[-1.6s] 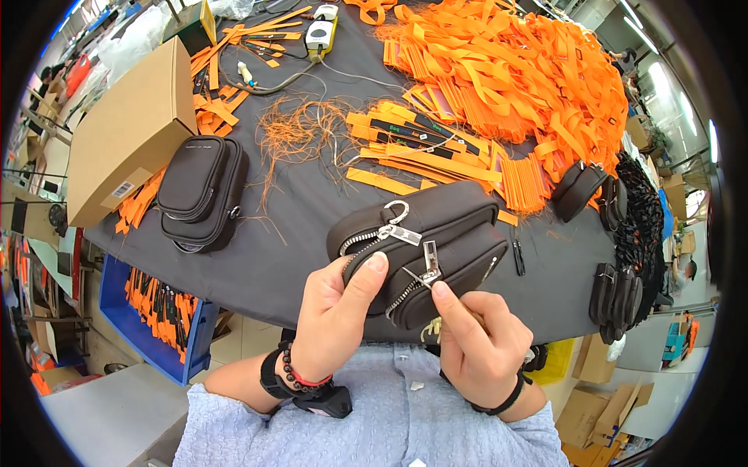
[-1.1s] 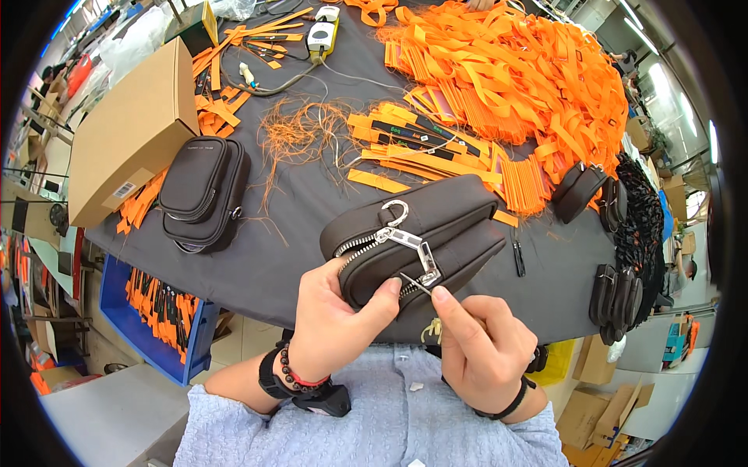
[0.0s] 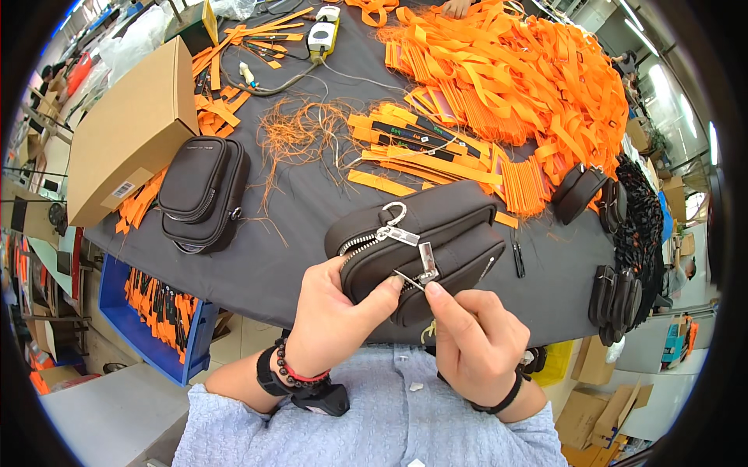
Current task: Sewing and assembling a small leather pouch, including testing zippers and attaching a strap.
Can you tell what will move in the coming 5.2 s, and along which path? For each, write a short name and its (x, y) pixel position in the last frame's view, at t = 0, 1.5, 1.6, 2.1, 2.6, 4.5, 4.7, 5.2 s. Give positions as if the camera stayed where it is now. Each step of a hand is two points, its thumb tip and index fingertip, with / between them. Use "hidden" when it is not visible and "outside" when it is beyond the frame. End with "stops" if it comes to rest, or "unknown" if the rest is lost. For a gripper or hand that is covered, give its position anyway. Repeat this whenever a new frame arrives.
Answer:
dark brown leather zip pouch: (414, 250) (435, 237) (433, 234) (413, 236) stops
wooden-handled awl: (428, 293) (448, 280) (448, 279) (419, 278) (422, 284) (411, 265) stops
black thread snips: (518, 256) (518, 256) (518, 256) (518, 256) (518, 253) (428, 266) stops
left hand: (397, 282)/(402, 268) (430, 285)/(431, 280) (430, 285)/(430, 279) (416, 277)/(411, 255) (421, 286)/(413, 260) (412, 274)/(411, 252) stops
right hand: (446, 319)/(431, 287) (455, 284)/(457, 277) (455, 282)/(456, 277) (458, 291)/(471, 260) (524, 265)/(529, 263) (421, 279)/(446, 284) stops

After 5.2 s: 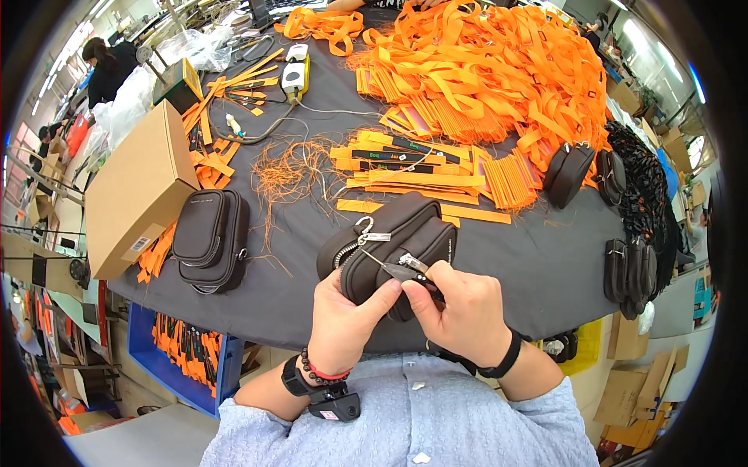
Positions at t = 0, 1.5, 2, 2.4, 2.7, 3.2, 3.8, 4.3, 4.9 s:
dark brown leather zip pouch: (389, 252) (379, 254) (396, 253) (401, 308) (416, 325) (432, 334) (422, 313) (418, 309) (417, 308)
wooden-handled awl: (394, 274) (388, 279) (413, 295) (439, 286) (429, 290) (434, 253) (444, 335) (438, 332) (437, 332)
black thread snips: (411, 276) (505, 250) (511, 253) stops
left hand: (395, 283)/(394, 263) (388, 272)/(381, 253) (410, 286)/(404, 268) (408, 317)/(406, 305) (419, 340)/(416, 328) (422, 346)/(421, 332) (414, 328)/(415, 312) (410, 327)/(411, 309) (409, 325)/(413, 310)
right hand: (406, 287)/(436, 293) (478, 254)/(495, 248) (412, 317)/(424, 297) (431, 309)/(422, 275) (427, 300)/(425, 289) (434, 273)/(427, 264) (468, 351)/(446, 319) (457, 349)/(441, 322) (460, 349)/(439, 321)

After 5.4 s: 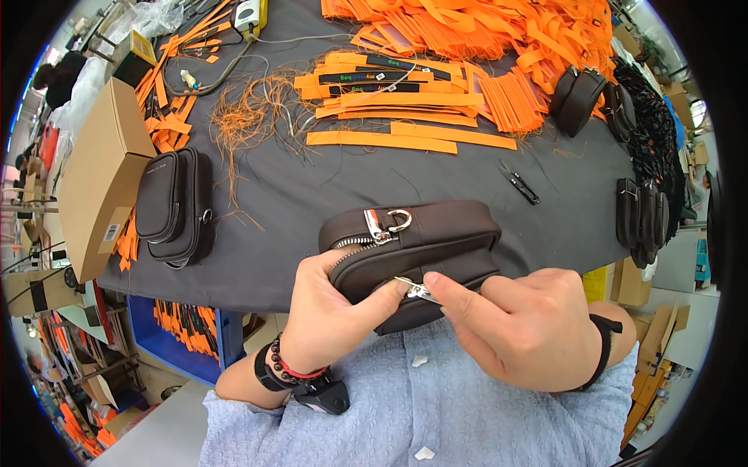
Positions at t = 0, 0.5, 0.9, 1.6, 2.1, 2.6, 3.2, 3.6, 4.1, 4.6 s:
wooden-handled awl: (436, 293) (429, 272) (436, 279) (433, 283) (432, 278) (434, 282) (433, 280) (434, 282) (433, 276) (426, 251)
left hand: (402, 285)/(404, 265) (399, 268)/(401, 245) (406, 273)/(405, 246) (403, 276)/(405, 250) (401, 273)/(404, 248) (403, 275)/(406, 250) (403, 271)/(406, 248) (405, 274)/(407, 249) (401, 275)/(404, 250) (421, 278)/(421, 258)
right hand: (469, 315)/(441, 281) (459, 297)/(429, 261) (468, 302)/(436, 266) (469, 307)/(430, 273) (463, 303)/(427, 268) (470, 303)/(429, 269) (465, 302)/(428, 267) (471, 304)/(428, 270) (459, 300)/(428, 262) (431, 276)/(434, 259)

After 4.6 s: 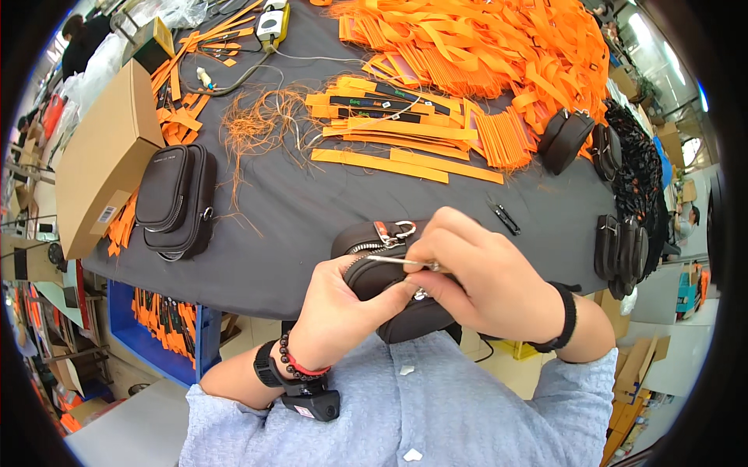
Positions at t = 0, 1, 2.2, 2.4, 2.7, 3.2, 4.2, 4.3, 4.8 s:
dark brown leather zip pouch: (400, 280) (402, 301) (393, 253) (392, 252) (391, 253) (389, 252) (389, 249) stops
wooden-handled awl: (418, 264) (413, 290) (432, 289) (430, 288) (425, 288) (417, 288) (416, 291) stops
left hand: (410, 289)/(411, 273) (405, 314)/(409, 295) (411, 277)/(405, 254) (409, 277)/(404, 257) (402, 272)/(402, 258) (402, 273)/(400, 255) stops
right hand: (421, 287)/(425, 271) (420, 298)/(421, 285) (454, 320)/(434, 280) (453, 321)/(431, 280) (446, 314)/(429, 281) (440, 305)/(424, 283) (440, 303)/(421, 282) (435, 304)/(417, 283) (430, 297)/(418, 285)

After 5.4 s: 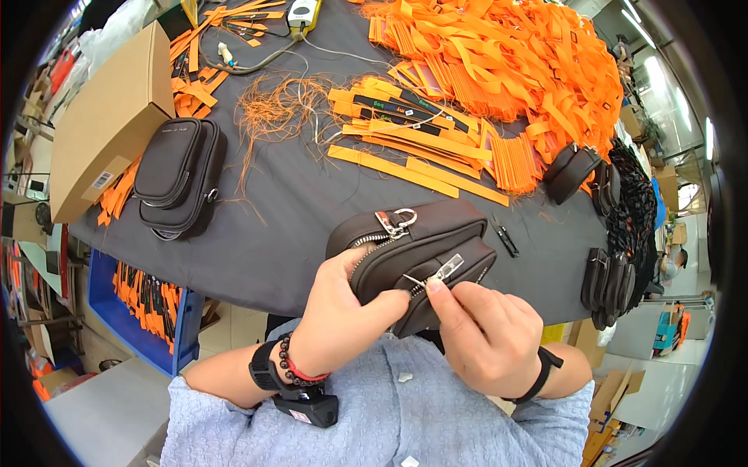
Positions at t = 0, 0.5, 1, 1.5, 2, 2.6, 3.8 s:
left hand: (402, 283)/(410, 264) (394, 263)/(414, 249) (418, 285)/(420, 258) (417, 282)/(418, 253) (412, 282)/(414, 254) (401, 274)/(403, 250) (401, 275)/(401, 254)
right hand: (450, 319)/(437, 283) (460, 324)/(448, 293) (465, 330)/(456, 286) (459, 328)/(450, 283) (457, 326)/(445, 289) (461, 323)/(454, 279) (439, 323)/(432, 290)

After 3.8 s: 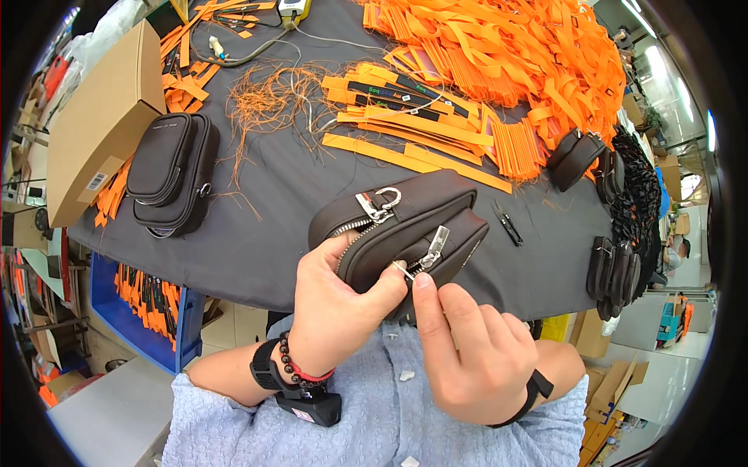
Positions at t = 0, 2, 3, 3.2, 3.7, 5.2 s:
dark brown leather zip pouch: (400, 241) (419, 243) (382, 231) (388, 246) (393, 250) (393, 274)
wooden-handled awl: (422, 287) (452, 277) (460, 280) (464, 263) (471, 224) (471, 224)
left hand: (400, 267)/(399, 245) (409, 276)/(413, 241) (383, 266)/(380, 244) (382, 270)/(380, 238) (365, 264)/(373, 236) (349, 296)/(360, 273)
right hand: (441, 319)/(432, 284) (458, 302)/(459, 270) (430, 271)/(442, 263) (482, 226)/(490, 218) (502, 241)/(510, 217) (502, 236)/(510, 229)

